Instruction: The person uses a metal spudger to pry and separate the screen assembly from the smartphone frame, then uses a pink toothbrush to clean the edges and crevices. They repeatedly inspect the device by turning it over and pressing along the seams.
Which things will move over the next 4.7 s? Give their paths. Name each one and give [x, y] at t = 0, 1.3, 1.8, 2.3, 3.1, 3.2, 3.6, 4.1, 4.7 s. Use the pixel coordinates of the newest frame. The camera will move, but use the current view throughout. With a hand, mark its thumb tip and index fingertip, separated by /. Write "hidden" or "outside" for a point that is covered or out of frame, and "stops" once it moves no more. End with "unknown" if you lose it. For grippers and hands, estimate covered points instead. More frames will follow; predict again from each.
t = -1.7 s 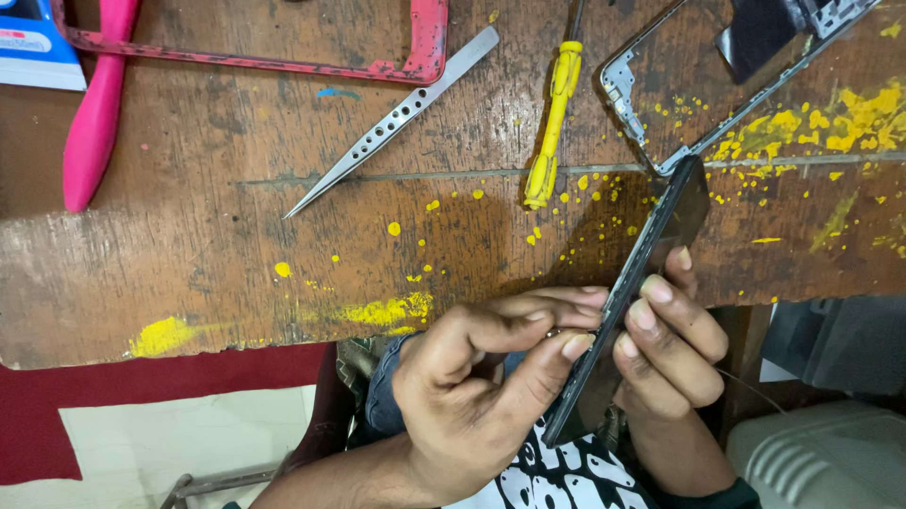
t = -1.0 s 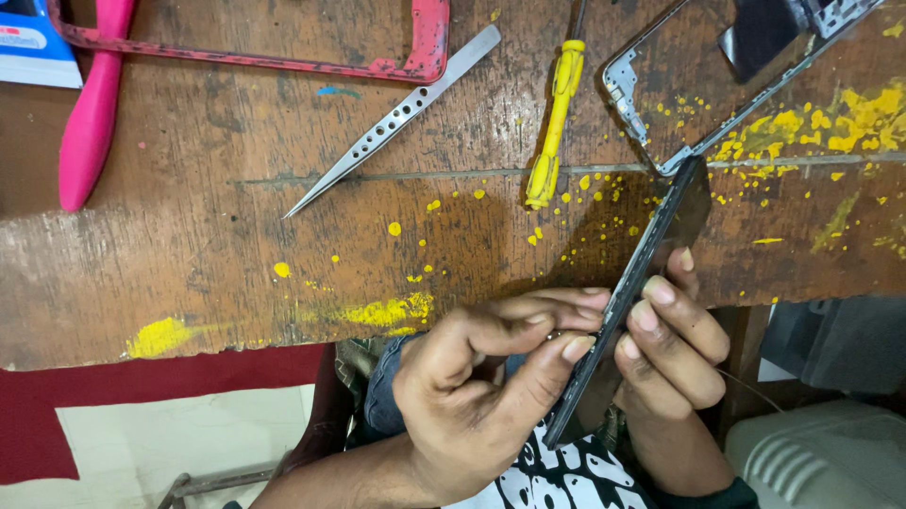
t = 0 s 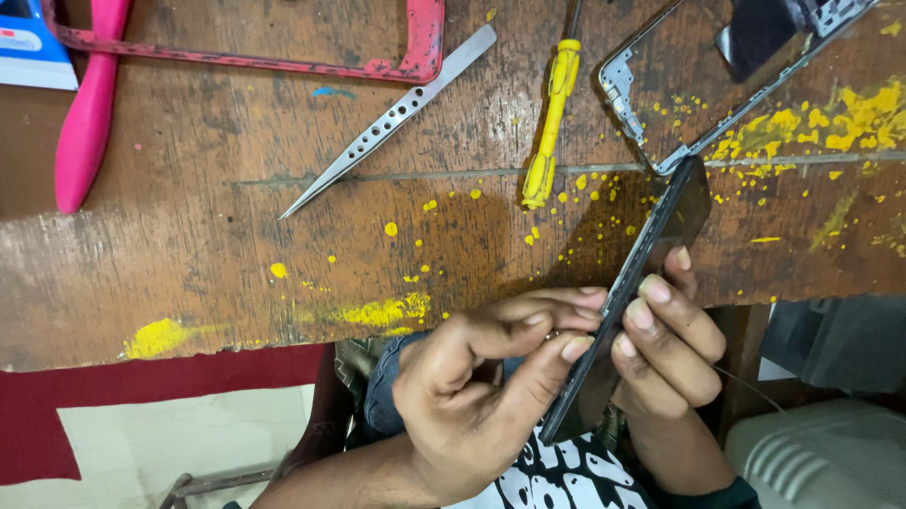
black smartphone with back cover removed: [624, 300] [626, 301] [624, 301] [623, 302] [624, 307] [626, 312] [642, 334] [741, 386] [737, 383]
perforated metal tweezers: [389, 122] [389, 122] [389, 122] [389, 122] [389, 122] [389, 122] [389, 122] [368, 118] [428, 130]
left hand: [567, 348]/[536, 343] [568, 346]/[535, 345] [567, 345]/[535, 342] [563, 351]/[528, 346] [563, 358]/[526, 356] [569, 357]/[532, 357] [272, 246]/[240, 223] [324, 224]/[279, 184] [378, 237]/[352, 74]
right hand: [591, 336]/[622, 338] [602, 333]/[624, 339] [596, 330]/[629, 343] [602, 339]/[623, 344] [608, 342]/[626, 348] [600, 340]/[630, 349] [627, 317]/[671, 362] [705, 403]/[772, 391] [706, 396]/[766, 382]

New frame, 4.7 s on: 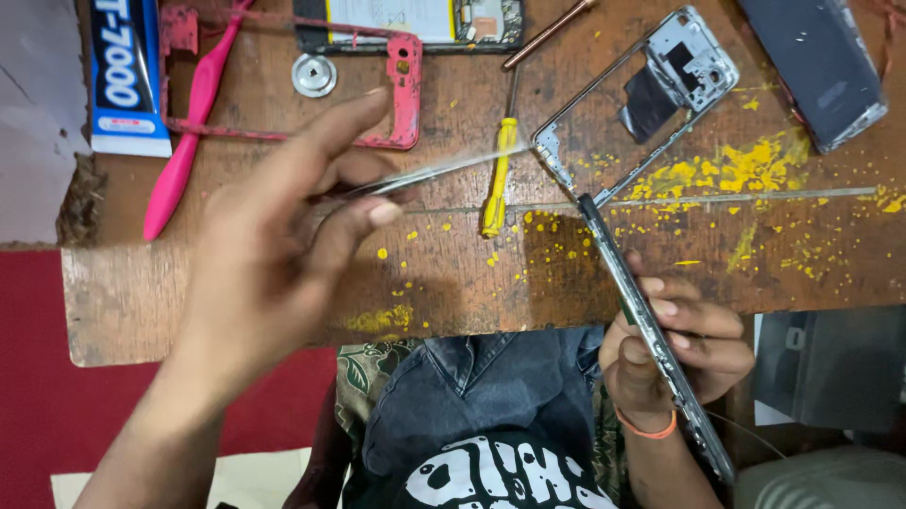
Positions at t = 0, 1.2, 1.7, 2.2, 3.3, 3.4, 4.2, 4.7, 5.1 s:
black smartphone with back cover removed: [657, 339] [671, 322] [672, 314] [675, 309] stops
perforated metal tweezers: [422, 174] [511, 275] [507, 277] [507, 278] [512, 276] [514, 276] [517, 274] stops
left hand: [384, 218]/[370, 125] [616, 288]/[610, 259] [606, 289]/[592, 263] [605, 290]/[594, 261] [607, 282]/[592, 261] [606, 280]/[594, 260] [606, 277]/[592, 256] stops
right hand: [634, 349]/[680, 338] [624, 318]/[666, 352] [650, 350]/[663, 350] [643, 350]/[661, 353] [636, 344]/[661, 348] [638, 336]/[670, 346] [633, 331]/[666, 350] [635, 320]/[669, 345] [633, 318]/[671, 341]

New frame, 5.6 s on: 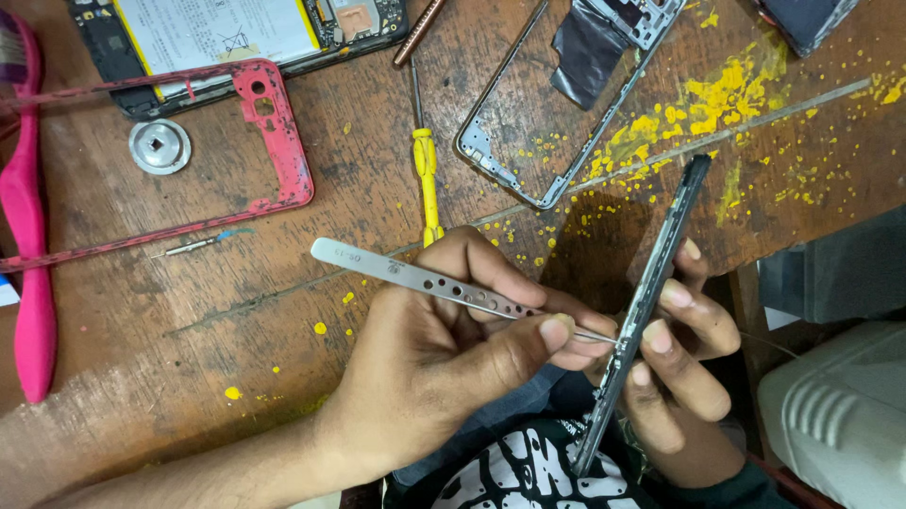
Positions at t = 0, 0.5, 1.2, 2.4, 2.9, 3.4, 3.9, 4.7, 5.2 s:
black smartphone with back cover removed: [641, 314] [644, 323] [640, 327] [646, 327] [646, 329] [648, 325] [643, 326] [854, 357] [771, 374]
perforated metal tweezers: [463, 294] [476, 285] [479, 281] [486, 281] [489, 281] [491, 278] [487, 278] [336, 124] [325, 132]
left hand: [540, 322]/[521, 298] [542, 324]/[531, 297] [543, 328]/[538, 299] [550, 326]/[546, 302] [548, 326]/[547, 303] [545, 325]/[547, 301] [542, 330]/[539, 303] [377, 223]/[317, 159] [378, 189]/[290, 161]
right hand: [588, 325]/[631, 361] [600, 349]/[628, 382] [604, 352]/[631, 383] [612, 362]/[632, 387] [617, 367]/[634, 390] [620, 368]/[636, 390] [626, 374]/[638, 391] [857, 333]/[804, 257] outside/[681, 215]

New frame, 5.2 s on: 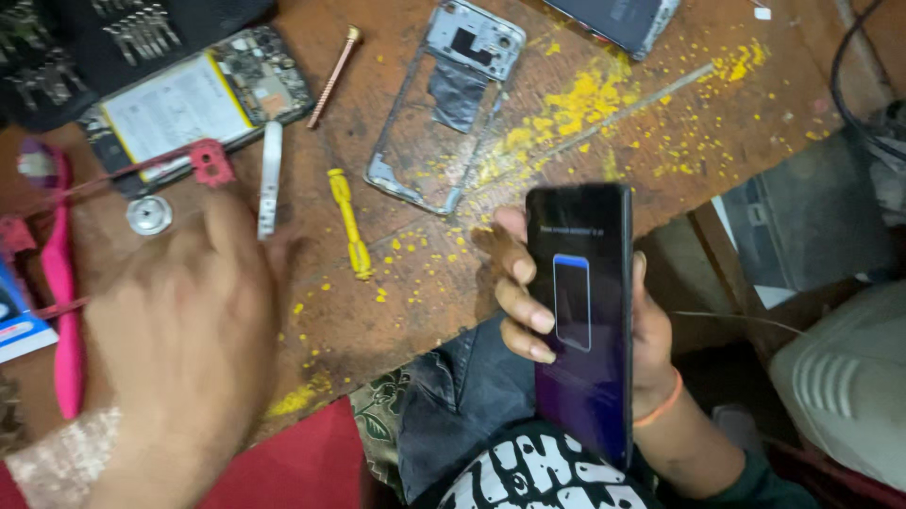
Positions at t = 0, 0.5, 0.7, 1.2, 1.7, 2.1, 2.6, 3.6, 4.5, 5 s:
black smartphone with back cover removed: [582, 322] [543, 280] [534, 273] [525, 275] [517, 275] [517, 266] [502, 261] [543, 288] [570, 305] [572, 303]
perforated metal tweezers: [268, 219] [284, 237] stops
left hand: [292, 249]/[223, 241] [518, 314]/[525, 289] [506, 315]/[515, 292] [496, 318]/[505, 289] [493, 317]/[497, 285] [492, 313]/[493, 291] [459, 324]/[454, 319] [496, 370]/[483, 334] [525, 393]/[510, 352] [529, 387]/[503, 349]
right hand: [650, 256]/[502, 220] [576, 312]/[558, 152] [552, 303]/[548, 157] [517, 291]/[539, 169] [518, 294]/[533, 164] [557, 287]/[525, 168] [601, 280]/[516, 191] [646, 368]/[563, 184] [646, 404]/[586, 209] [639, 405]/[580, 213]

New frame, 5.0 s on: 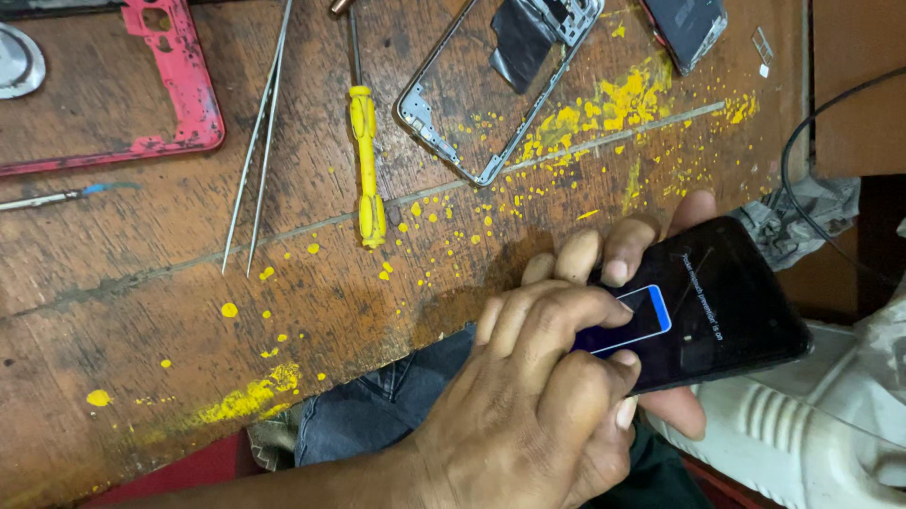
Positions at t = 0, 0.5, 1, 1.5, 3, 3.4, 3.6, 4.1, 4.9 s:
black smartphone with back cover removed: [668, 314] [668, 313] [671, 314] [645, 282] [612, 265] [613, 267] [613, 266] [607, 256] [637, 283]
left hand: [629, 405]/[622, 363] [624, 406]/[621, 362] [664, 431]/[635, 376] [634, 388]/[628, 365] [599, 355]/[586, 344] [597, 326]/[593, 302] [594, 330]/[589, 311] [601, 336]/[586, 318] [637, 306]/[631, 290]
right hand: [687, 421]/[664, 214] [693, 425]/[666, 216] [696, 437]/[672, 234] [709, 368]/[646, 162] [678, 328]/[612, 153] [680, 317]/[598, 157] [681, 315]/[599, 154] [692, 303]/[584, 159] [740, 272]/[572, 138]

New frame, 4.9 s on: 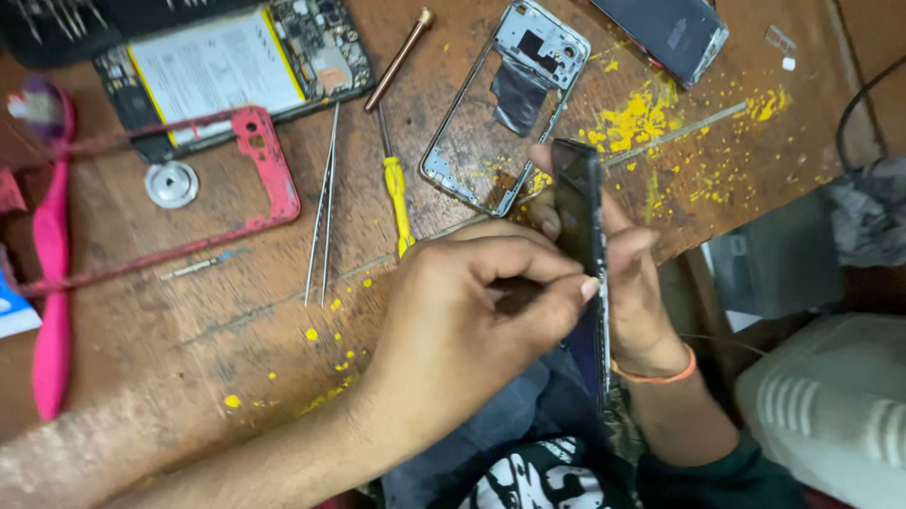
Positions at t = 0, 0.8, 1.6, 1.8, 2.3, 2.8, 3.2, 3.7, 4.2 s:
black smartphone with back cover removed: [586, 276] [607, 282] [609, 276] [602, 273] [613, 271] [614, 281] [598, 280] [600, 282] [542, 356]
left hand: [576, 293]/[572, 281] [584, 284]/[586, 279] [590, 275]/[589, 281] [588, 285]/[584, 287] [594, 284]/[604, 280] [625, 293]/[596, 284] [653, 334]/[568, 306] [641, 321]/[585, 267] [433, 364]/[453, 337]
right hand: [649, 257]/[544, 163] [640, 240]/[561, 147] [636, 232]/[549, 158] [621, 240]/[552, 158] [650, 237]/[555, 163] [635, 242]/[557, 164] [605, 250]/[546, 173] [591, 213]/[517, 188] [655, 426]/[554, 268]

